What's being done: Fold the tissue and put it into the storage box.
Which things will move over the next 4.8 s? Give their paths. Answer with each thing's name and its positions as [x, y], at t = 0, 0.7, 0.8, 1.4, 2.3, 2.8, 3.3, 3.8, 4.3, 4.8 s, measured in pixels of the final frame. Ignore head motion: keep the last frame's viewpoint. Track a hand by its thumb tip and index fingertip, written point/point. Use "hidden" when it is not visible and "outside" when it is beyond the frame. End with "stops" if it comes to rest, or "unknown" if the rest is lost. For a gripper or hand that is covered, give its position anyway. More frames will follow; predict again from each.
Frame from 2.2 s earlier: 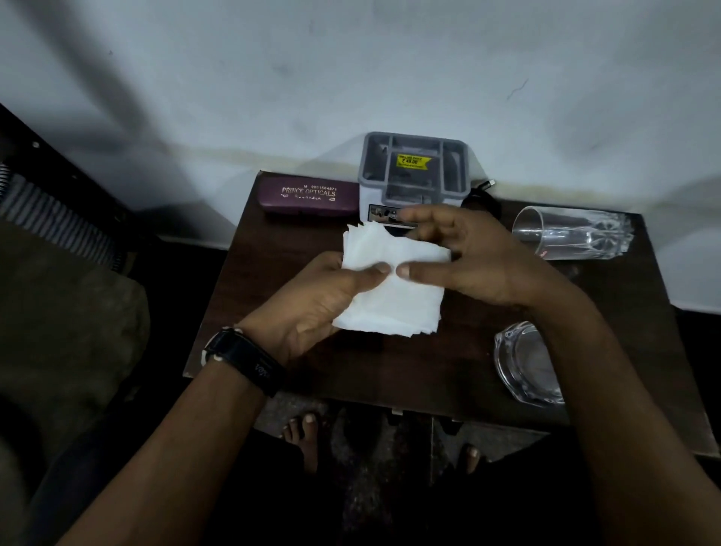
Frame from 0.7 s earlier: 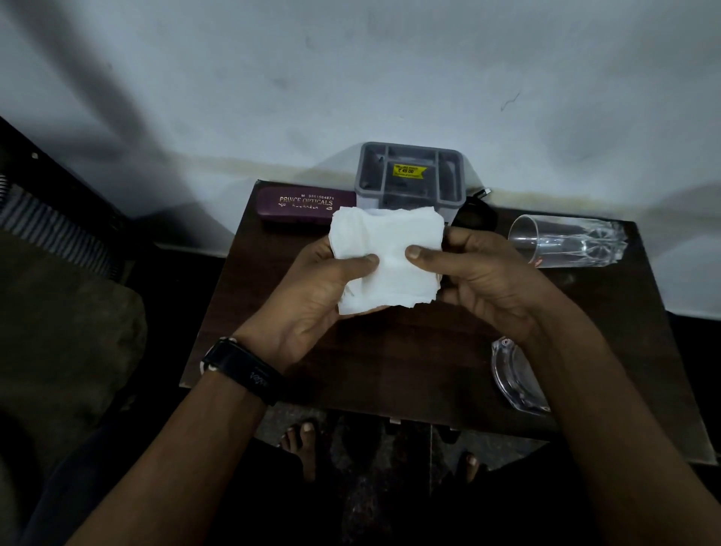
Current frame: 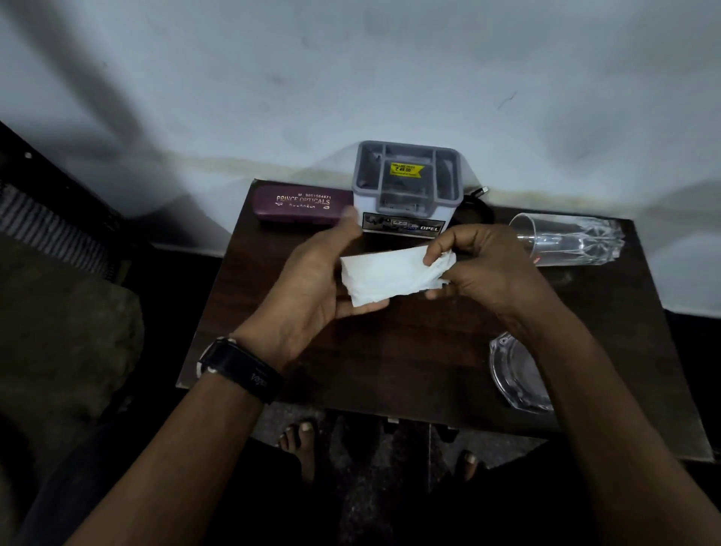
white paper tissue: [394, 274] [403, 248] [403, 249] [485, 140] [408, 121] [398, 170] [433, 99] [406, 128] [407, 143] [411, 145]
left hand: [361, 220]/[373, 238] [389, 267]/[376, 239] [389, 264]/[376, 238] [392, 243]/[379, 229] [388, 238]/[382, 231] [398, 217]/[363, 187] [388, 223]/[361, 209] [389, 226]/[364, 209] [393, 229]/[372, 214] [456, 271]/[444, 252]
right hand: [431, 277]/[426, 268] [420, 240]/[426, 217] [420, 239]/[423, 219] [506, 111]/[514, 87] [421, 107]/[397, 64] [400, 153]/[393, 113] [433, 111]/[436, 52] [413, 141]/[407, 94] [422, 159]/[416, 120] [515, 173]/[517, 142]

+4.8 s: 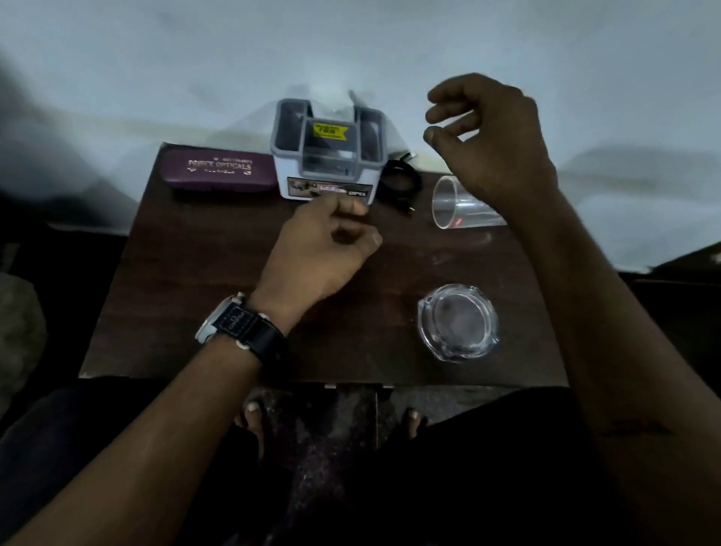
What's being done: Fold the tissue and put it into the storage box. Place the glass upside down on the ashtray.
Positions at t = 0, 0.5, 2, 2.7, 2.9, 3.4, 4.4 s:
clear drinking glass with red label: [471, 206] [471, 206] [527, 161] [543, 151] [554, 162] [580, 148] [529, 143]
round glass ashtray: [457, 322] [457, 322] [457, 263] [473, 222] [473, 223] [480, 192] [471, 185]
left hand: [379, 232]/[367, 213] [441, 240]/[435, 219] [490, 302]/[453, 195] [501, 260]/[441, 171] [493, 264]/[435, 178] [498, 223]/[444, 150] [460, 261]/[437, 223]
right hand: [430, 131]/[431, 98] [505, 231]/[505, 215] [524, 189]/[574, 152] [538, 173]/[592, 147] [574, 142]/[576, 155] [608, 138]/[598, 137] [529, 144]/[609, 115]

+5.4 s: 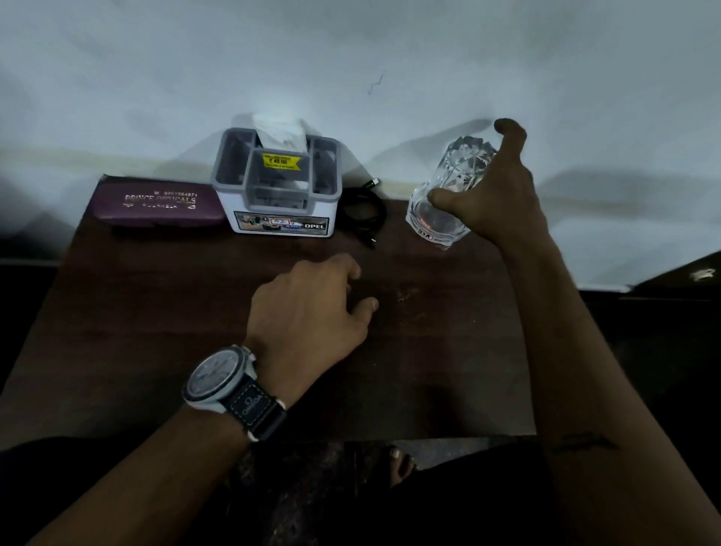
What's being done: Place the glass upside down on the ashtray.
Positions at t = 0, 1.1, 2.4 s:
clear drinking glass with red label: [456, 180] [459, 182] [483, 181]
left hand: [378, 293]/[360, 265] [384, 298]/[363, 271] [404, 282]/[383, 256]
right hand: [431, 193]/[495, 126] [434, 194]/[501, 127] [442, 210]/[481, 176]

